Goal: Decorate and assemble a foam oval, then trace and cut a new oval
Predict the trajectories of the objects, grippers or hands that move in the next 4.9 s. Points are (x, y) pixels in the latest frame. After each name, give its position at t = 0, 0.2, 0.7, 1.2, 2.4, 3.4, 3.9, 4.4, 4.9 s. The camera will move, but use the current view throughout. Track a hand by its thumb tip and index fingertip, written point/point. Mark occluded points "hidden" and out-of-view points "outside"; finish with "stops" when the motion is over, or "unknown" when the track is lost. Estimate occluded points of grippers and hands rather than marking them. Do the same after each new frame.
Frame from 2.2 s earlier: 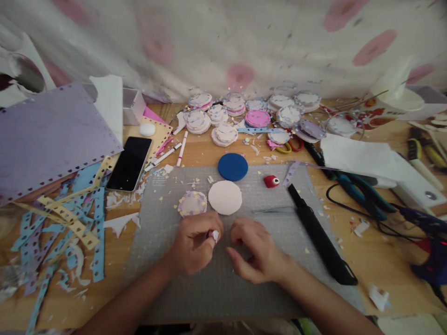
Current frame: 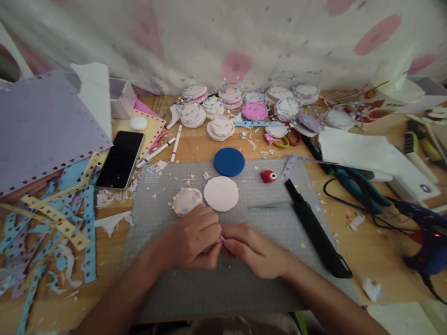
small pink and lilac foam piece: (222, 239) (222, 240) hidden hidden (218, 240) (218, 263) (216, 225) (218, 230) (221, 231)
left hand: (214, 239)/(211, 250) (214, 241)/(212, 251) (215, 238)/(215, 248) (222, 227)/(223, 240) (220, 248)/(218, 260) (219, 274)/(212, 286) (213, 225)/(214, 240) (219, 236)/(221, 244) (221, 236)/(224, 244)
right hand: (224, 242)/(232, 256) (222, 241)/(233, 255) (223, 241)/(233, 252) (225, 234)/(229, 245) (227, 248)/(225, 252) (223, 264)/(222, 261) (217, 231)/(224, 234) (222, 235)/(226, 243) (223, 233)/(230, 246)

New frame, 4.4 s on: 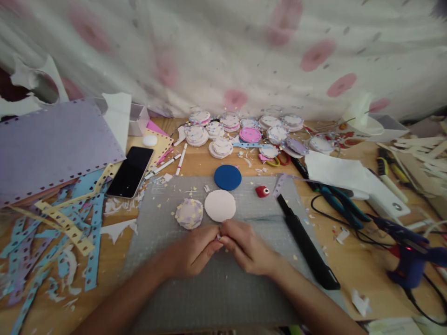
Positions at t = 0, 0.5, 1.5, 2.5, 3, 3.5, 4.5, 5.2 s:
small pink and lilac foam piece: (219, 237) (221, 238) (218, 234) (218, 244) (220, 244) (223, 244) (218, 239) (211, 245)
left hand: (220, 242)/(221, 250) (221, 242)/(223, 251) (220, 240)/(223, 244) (219, 249)/(217, 258) (219, 252)/(216, 261) (224, 239)/(210, 259) (218, 244)/(214, 254) (213, 247)/(206, 255)
right hand: (222, 241)/(225, 249) (222, 240)/(229, 252) (221, 229)/(227, 241) (226, 255)/(227, 259) (225, 252)/(225, 257) (224, 247)/(234, 253) (224, 247)/(228, 253) (217, 251)/(220, 260)

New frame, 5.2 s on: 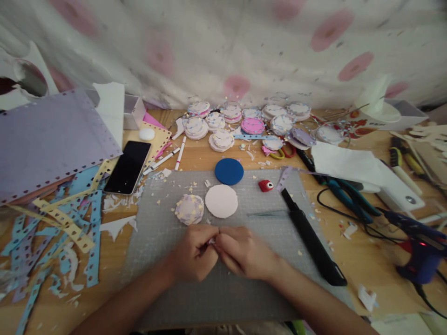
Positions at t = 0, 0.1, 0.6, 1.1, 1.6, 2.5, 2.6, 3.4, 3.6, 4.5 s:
small pink and lilac foam piece: (212, 242) (211, 242) (219, 227) (218, 237) (219, 239) hidden hidden hidden hidden (192, 274)
left hand: (214, 244)/(206, 253) (213, 245)/(204, 253) (218, 233)/(219, 237) (215, 237)/(217, 247) (218, 242)/(217, 253) (230, 293)/(221, 306) (232, 306)/(224, 313) (232, 324)/outside (228, 319)/outside (192, 276)/(187, 287)
right hand: (218, 248)/(221, 257) (218, 248)/(220, 257) (224, 235)/(227, 243) (220, 239)/(225, 252) (219, 245)/(235, 259) (236, 308)/(230, 320) (240, 317)/outside (243, 334)/outside (243, 332)/outside outside/(190, 333)

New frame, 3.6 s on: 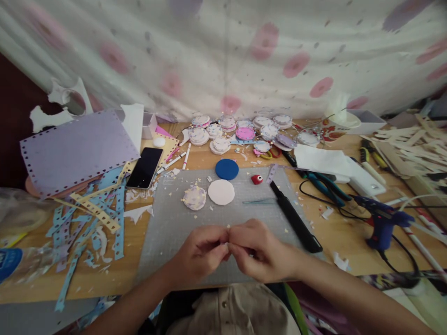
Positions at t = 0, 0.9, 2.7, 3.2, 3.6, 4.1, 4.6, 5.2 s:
small pink and lilac foam piece: hidden (202, 223) (224, 209) (236, 222) (230, 225) (225, 196) (227, 195) (219, 188)
plain white foam oval: (221, 192) (221, 192) (225, 207) stops
blue hot glue gun: (382, 217) (382, 217) (382, 215) (389, 216) (399, 218) (266, 184) stops
teal tweezers: (261, 200) (261, 200) (261, 200) (261, 200) (261, 200) (261, 200) (265, 193) (271, 180)
left hand: (226, 248)/(219, 260) (202, 225)/(199, 229) (226, 209)/(230, 210) (235, 229)/(240, 221) (234, 231)/(236, 222) (232, 201)/(226, 196) (228, 199)/(229, 193) (222, 188)/(218, 188)
right hand: (235, 251)/(248, 263) (182, 284)/(199, 284) (358, 218)/(372, 224) unknown

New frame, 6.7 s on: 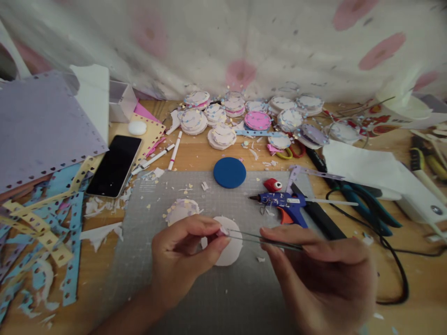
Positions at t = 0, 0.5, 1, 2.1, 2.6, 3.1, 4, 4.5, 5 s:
small pink and lilac foam piece: (223, 231) (219, 228) (221, 230) (225, 229) (227, 230) (223, 234) (222, 240) (224, 236) (229, 241)
teal tweezers: (272, 243) (271, 253) (272, 263) (261, 244) (254, 246) (241, 247) (246, 256) (248, 254) (252, 254)
left hand: (225, 239)/(220, 234) (220, 237)/(218, 230) (221, 238)/(223, 235) (225, 237)/(223, 232) (226, 241)/(220, 236) (224, 243)/(217, 246) (225, 247)/(217, 247) (226, 243)/(217, 244) (226, 237)/(229, 238)
right hand: (272, 257)/(317, 262) (268, 263)/(307, 280) (268, 267)/(300, 289) (247, 247)/(234, 232) (247, 248)/(234, 233) (243, 252)/(233, 236) (243, 253)/(235, 267) (239, 247)/(233, 263) (247, 250)/(234, 237)

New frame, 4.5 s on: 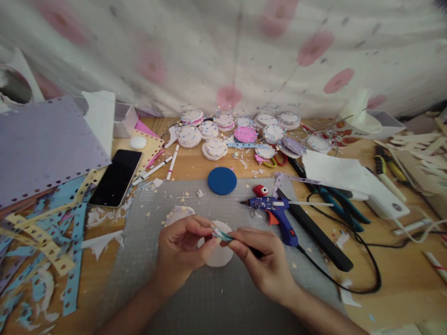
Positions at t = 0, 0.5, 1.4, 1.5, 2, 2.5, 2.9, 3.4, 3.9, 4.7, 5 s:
small pink and lilac foam piece: (217, 233) (221, 236) (215, 263) (215, 271) (212, 267) (207, 249) (224, 273) (229, 276) (222, 266) (214, 239) hidden
blue hot glue gun: (273, 207) (273, 207) (273, 207) (273, 207) (273, 207) (273, 207) (273, 207) (273, 207) (273, 207) (274, 209) (299, 215)
teal tweezers: (234, 241) (237, 241) (273, 317) outside (266, 333) (378, 256) (391, 278) stops
left hand: (219, 239)/(211, 239) (218, 233)/(221, 235) (207, 280)/(209, 290) (209, 292)/(212, 308) (214, 291)/(209, 298) (205, 276)/(205, 261) (225, 295)/(237, 300) (231, 302)/(242, 300) (216, 280)/(225, 276) (218, 263)/(216, 229) (215, 243)/(217, 233)
right hand: (229, 241)/(225, 257) (237, 245)/(225, 234) (261, 316)/(253, 327) (268, 334)/outside (252, 324)/(245, 334) (386, 273)/(376, 257) (352, 283)/(339, 278) (237, 289)/(233, 307) (229, 285)/(216, 289) (273, 224)/(286, 218) (289, 236)/(306, 225)

